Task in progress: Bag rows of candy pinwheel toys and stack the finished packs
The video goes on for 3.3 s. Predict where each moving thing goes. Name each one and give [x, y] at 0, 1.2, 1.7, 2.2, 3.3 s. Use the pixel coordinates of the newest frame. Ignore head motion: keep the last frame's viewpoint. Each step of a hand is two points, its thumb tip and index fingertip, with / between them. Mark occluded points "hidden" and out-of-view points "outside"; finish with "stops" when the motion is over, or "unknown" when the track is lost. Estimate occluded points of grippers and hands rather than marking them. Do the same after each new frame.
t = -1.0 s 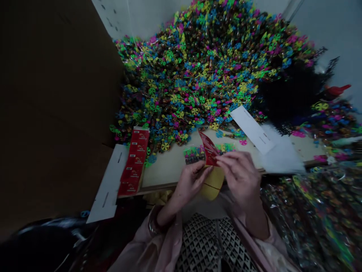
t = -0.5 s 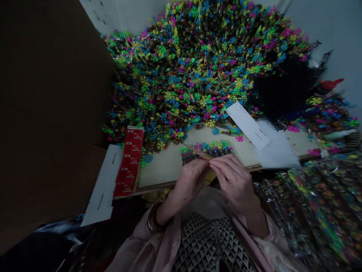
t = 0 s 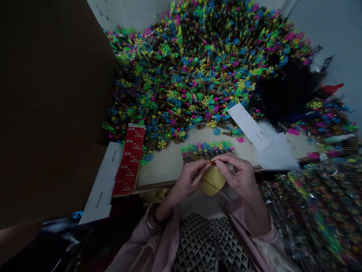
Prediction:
red sticker label: [207, 161] [211, 156] [229, 156] [219, 164] [211, 152]
yellow sticker backing strip: [213, 181] [201, 162] [154, 155] [141, 150] [141, 150]
left hand: [211, 167]/[212, 174] [193, 166]/[198, 167] [144, 157]/[147, 158] [161, 153]/[162, 149] [196, 154]/[192, 144]
right hand: [215, 164]/[212, 163] [220, 156]/[219, 156] [243, 160]/[241, 160] [217, 180]/[216, 176] [216, 150]/[217, 151]

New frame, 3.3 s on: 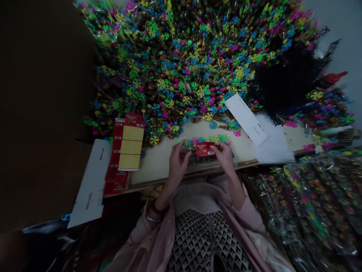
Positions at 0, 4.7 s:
left hand: [190, 152]/[185, 140] [209, 156]/[205, 154]

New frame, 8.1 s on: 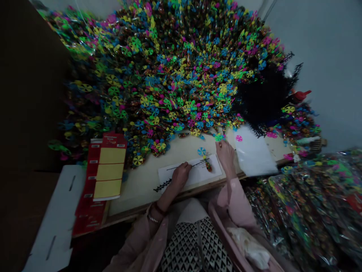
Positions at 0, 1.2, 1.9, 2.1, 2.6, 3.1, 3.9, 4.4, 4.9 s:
green candy pinwheel toy: [220, 140] [202, 160] [204, 169] stops
blue candy pinwheel toy: hidden hidden [219, 144] [196, 163] [198, 171] stops
green pinwheel toy with pink cap: hidden [222, 138] [222, 138] [222, 138] [223, 140] [207, 153] [191, 170] [193, 171] [192, 174]
left hand: [188, 169]/[191, 171] [189, 167]/[191, 170] [189, 168]/[190, 170] [189, 167]/[191, 169] [189, 167]/[191, 169] [190, 168]/[190, 169] [186, 176]/[190, 174] [186, 176]/[190, 175] [182, 177]/[186, 176]
right hand: [216, 143]/[216, 145] [202, 171]/[197, 162] [214, 145]/[219, 136] [198, 171]/[196, 165] [220, 148]/[221, 143] [210, 154]/[203, 148] [196, 183]/[189, 181] [192, 179]/[192, 171] [191, 154]/[189, 153]

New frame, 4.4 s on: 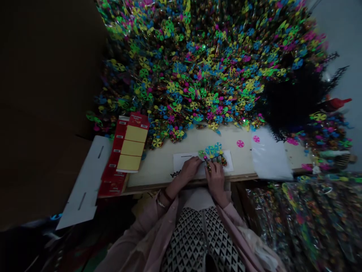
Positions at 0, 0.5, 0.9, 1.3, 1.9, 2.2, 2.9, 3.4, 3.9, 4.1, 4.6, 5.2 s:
green pinwheel toy with pink cap: [206, 161] [210, 170] stops
pink candy pinwheel toy: hidden hidden hidden hidden hidden [226, 123] [202, 165] [208, 171] stops
green candy pinwheel toy: hidden hidden hidden hidden hidden hidden hidden [245, 144] [218, 166] [201, 165] [204, 169] [204, 169]
yellow candy pinwheel toy: hidden hidden hidden hidden hidden hidden hidden hidden hidden hidden [237, 155] [196, 166]
left hand: [200, 164]/[203, 164] [196, 164]/[199, 165] [196, 164]/[197, 166] [196, 163]/[198, 165] [199, 165]/[197, 166] [193, 166]/[194, 166] [192, 164]/[193, 163] [191, 165]/[189, 167] [195, 164]/[196, 166] [197, 164]/[199, 166] [188, 166]/[188, 167] [189, 166]/[190, 167]
right hand: [207, 168]/[207, 161] [210, 144]/[208, 142] [208, 122]/[209, 117] [231, 129]/[229, 129] [218, 132]/[216, 126] [223, 125]/[226, 114] [198, 172]/[197, 162] [244, 147]/[243, 143] [218, 166]/[217, 156] [200, 171]/[199, 161] [241, 148]/[247, 142] [198, 175]/[194, 169]

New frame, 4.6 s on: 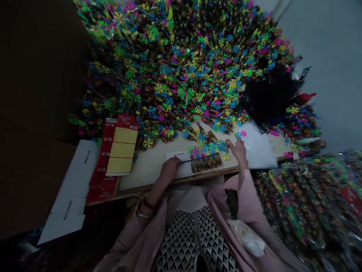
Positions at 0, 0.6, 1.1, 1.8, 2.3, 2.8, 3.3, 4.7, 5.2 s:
yellow candy pinwheel toy: [227, 149] [188, 161] [189, 163] [192, 165] stops
blue candy pinwheel toy: hidden hidden hidden [200, 152] [187, 162] stops
blue pinwheel toy with yellow cap: hidden hidden hidden hidden hidden hidden [214, 130] [180, 171] [181, 177]
left hand: [181, 163]/[181, 164] [182, 163]/[183, 164] [182, 163]/[183, 164] [179, 164]/[181, 164] [179, 164]/[181, 165] [179, 164]/[181, 164] [176, 165]/[178, 165] [184, 167]/[185, 171] [191, 178]/[189, 183]
right hand: [230, 142]/[235, 137] [191, 169]/[187, 164] [190, 176]/[185, 171] [198, 153]/[196, 146] [184, 171]/[184, 169] [188, 162]/[190, 161] [208, 134]/[209, 126] [194, 180]/[195, 178] [215, 190]/[214, 198]

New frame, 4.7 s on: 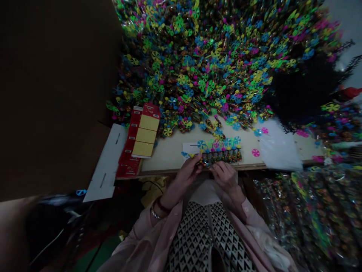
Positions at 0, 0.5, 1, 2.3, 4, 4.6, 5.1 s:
candy pinwheel toy: hidden hidden hidden [211, 129] [192, 157] stops
left hand: [203, 154]/[203, 159] [209, 165]/[205, 170] [206, 161]/[205, 167] [191, 158]/[192, 156] [186, 157]/[187, 153] [231, 132]/[234, 133] [213, 133]/[213, 131]
right hand: [211, 168]/[212, 168] [230, 182]/[229, 190] [208, 173]/[207, 163] [212, 132]/[211, 132] unknown

